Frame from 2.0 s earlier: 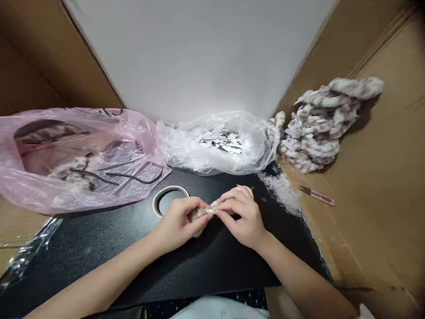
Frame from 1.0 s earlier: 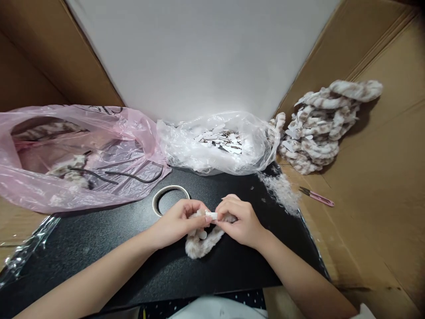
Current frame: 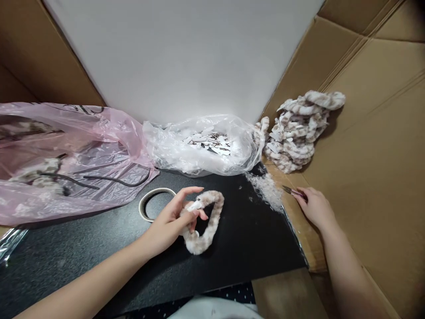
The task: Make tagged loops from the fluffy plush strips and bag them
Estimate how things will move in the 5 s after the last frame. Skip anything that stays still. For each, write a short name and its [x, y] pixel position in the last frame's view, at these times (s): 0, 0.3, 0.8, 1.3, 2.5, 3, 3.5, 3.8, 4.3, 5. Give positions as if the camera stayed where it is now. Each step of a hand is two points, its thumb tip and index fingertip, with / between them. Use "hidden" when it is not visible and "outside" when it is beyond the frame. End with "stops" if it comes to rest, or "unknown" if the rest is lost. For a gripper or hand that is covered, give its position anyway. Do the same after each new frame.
fluffy plush loop with white tag: [204, 222] [193, 208] [199, 207] [201, 206] [202, 206] [203, 207] [202, 206] [202, 206] [203, 206] [204, 220]
pink thread snips: [296, 192] [297, 188] [213, 204] [212, 210] [209, 213] [211, 213] [209, 213] [211, 214] [251, 187] [303, 198]
left hand: [202, 209]/[203, 194] [189, 196]/[195, 188] [195, 215]/[199, 204] [202, 214]/[206, 197] [202, 215]/[207, 202] [203, 215]/[207, 203] [202, 216]/[207, 205] [203, 216]/[207, 205] [205, 216]/[206, 204] [198, 207]/[205, 197]
right hand: [295, 194]/[294, 191] [298, 188]/[295, 188] [214, 205]/[214, 212] [211, 212]/[212, 217] [205, 215]/[207, 218] [206, 215]/[209, 219] [205, 215]/[208, 220] [207, 215]/[210, 220] [246, 187]/[245, 185] [261, 188]/[258, 181]

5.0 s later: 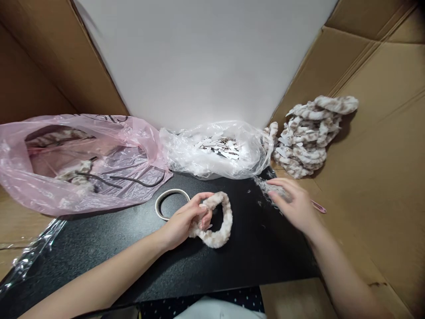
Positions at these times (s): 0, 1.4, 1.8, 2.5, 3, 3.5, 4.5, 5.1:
fluffy plush loop with white tag: [214, 220] [223, 204] [225, 223] [222, 228] [217, 231] [213, 228] [214, 221] [210, 204]
left hand: [209, 207]/[215, 198] [206, 204]/[207, 186] [211, 213]/[207, 187] [207, 206]/[208, 207] [212, 211]/[210, 220] [209, 204]/[205, 222] [202, 192]/[198, 217] [197, 193]/[195, 209]
right hand: [270, 191]/[267, 185] [240, 185]/[244, 196] [229, 213]/[221, 207] [212, 204]/[217, 207] [207, 209]/[214, 205] [221, 199]/[223, 202] [233, 183]/[229, 194] [225, 202]/[228, 192]

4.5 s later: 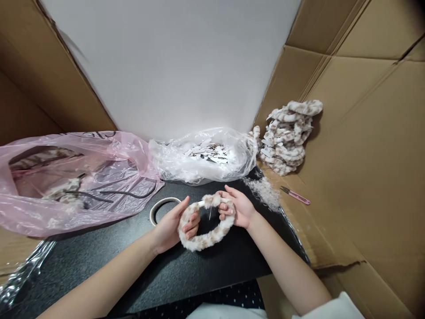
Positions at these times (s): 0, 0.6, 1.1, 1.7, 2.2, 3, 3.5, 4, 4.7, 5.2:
fluffy plush loop with white tag: [207, 222] [201, 207] [205, 210] [207, 209] [204, 213] [206, 215] [208, 223] [204, 216] [196, 223] [199, 225]
pink thread snips: [296, 195] [296, 195] [296, 195] [296, 195] [296, 195] [296, 195] [296, 195] [296, 195] [293, 193] [295, 185]
left hand: [192, 196]/[190, 221] [188, 198]/[187, 214] [202, 212]/[196, 212] [198, 216]/[207, 206] [203, 215]/[202, 219] [204, 217]/[200, 216] [195, 208]/[196, 204] [208, 216]/[206, 220] [204, 212]/[205, 203] [205, 214]/[207, 201]
right hand: [223, 185]/[219, 196] [215, 203]/[217, 194] [212, 210]/[214, 204] [210, 215]/[210, 211] [208, 217]/[209, 218] [206, 221]/[208, 222] [203, 222]/[210, 221] [205, 211]/[211, 213] [285, 193]/[290, 191] [293, 184]/[292, 185]

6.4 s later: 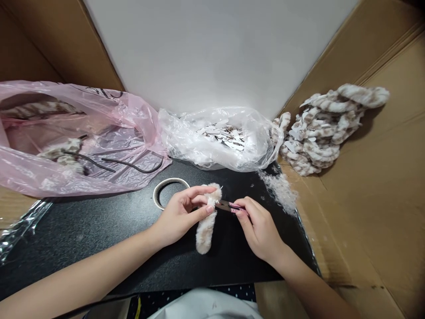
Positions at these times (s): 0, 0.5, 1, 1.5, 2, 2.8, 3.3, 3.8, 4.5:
pink thread snips: [230, 206] [228, 205] [226, 204] [222, 205] [223, 205] [247, 198] [299, 183] [230, 199] [227, 200]
right hand: [238, 210]/[232, 210] [235, 207]/[230, 210] [233, 206]/[231, 211] [227, 208]/[226, 212] [230, 206]/[226, 211] [234, 194]/[229, 194] [286, 182]/[286, 181] [229, 206]/[234, 195] [224, 205]/[233, 196]

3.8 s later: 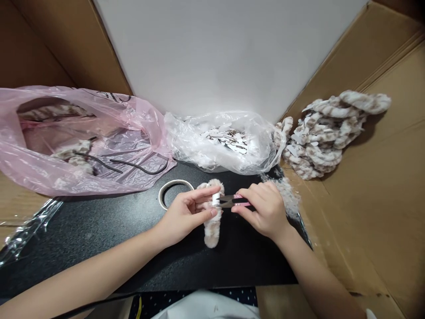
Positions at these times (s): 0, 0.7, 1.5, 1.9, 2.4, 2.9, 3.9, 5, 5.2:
fluffy plush loop with white tag: [212, 214] [212, 214] [212, 215] [213, 214] [215, 212] [211, 216] [208, 229] outside [359, 101]
pink thread snips: [234, 201] [232, 202] [228, 205] [278, 178] [331, 194] [324, 196] [331, 206] stops
left hand: [219, 212]/[222, 188] [220, 211]/[222, 189] [220, 213]/[223, 191] [220, 212]/[222, 190] [220, 212]/[222, 192] [209, 201]/[212, 191] [220, 205]/[208, 218] unknown
right hand: [233, 208]/[238, 198] [228, 207]/[236, 198] [225, 209]/[233, 202] [273, 184]/[268, 180] [328, 191]/[331, 195] [310, 188]/[310, 183] [222, 196]/[219, 201] outside [381, 91]/[378, 88]

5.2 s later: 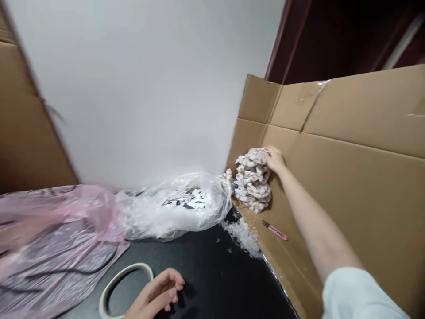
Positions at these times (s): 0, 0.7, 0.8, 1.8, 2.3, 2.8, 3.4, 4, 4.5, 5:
fluffy plush strip with black cord: hidden outside outside [124, 274] [158, 283] [136, 291] [163, 282] [175, 253] [167, 251] [149, 264]
right hand: [265, 150]/[264, 148] [215, 299]/[204, 280] [206, 295]/[197, 280] [146, 262]/[139, 260] [152, 269]/[142, 290] [172, 312]/outside [200, 276]/[214, 283] [220, 245]/[226, 255] [185, 260]/[183, 245] [156, 270]/[160, 281]

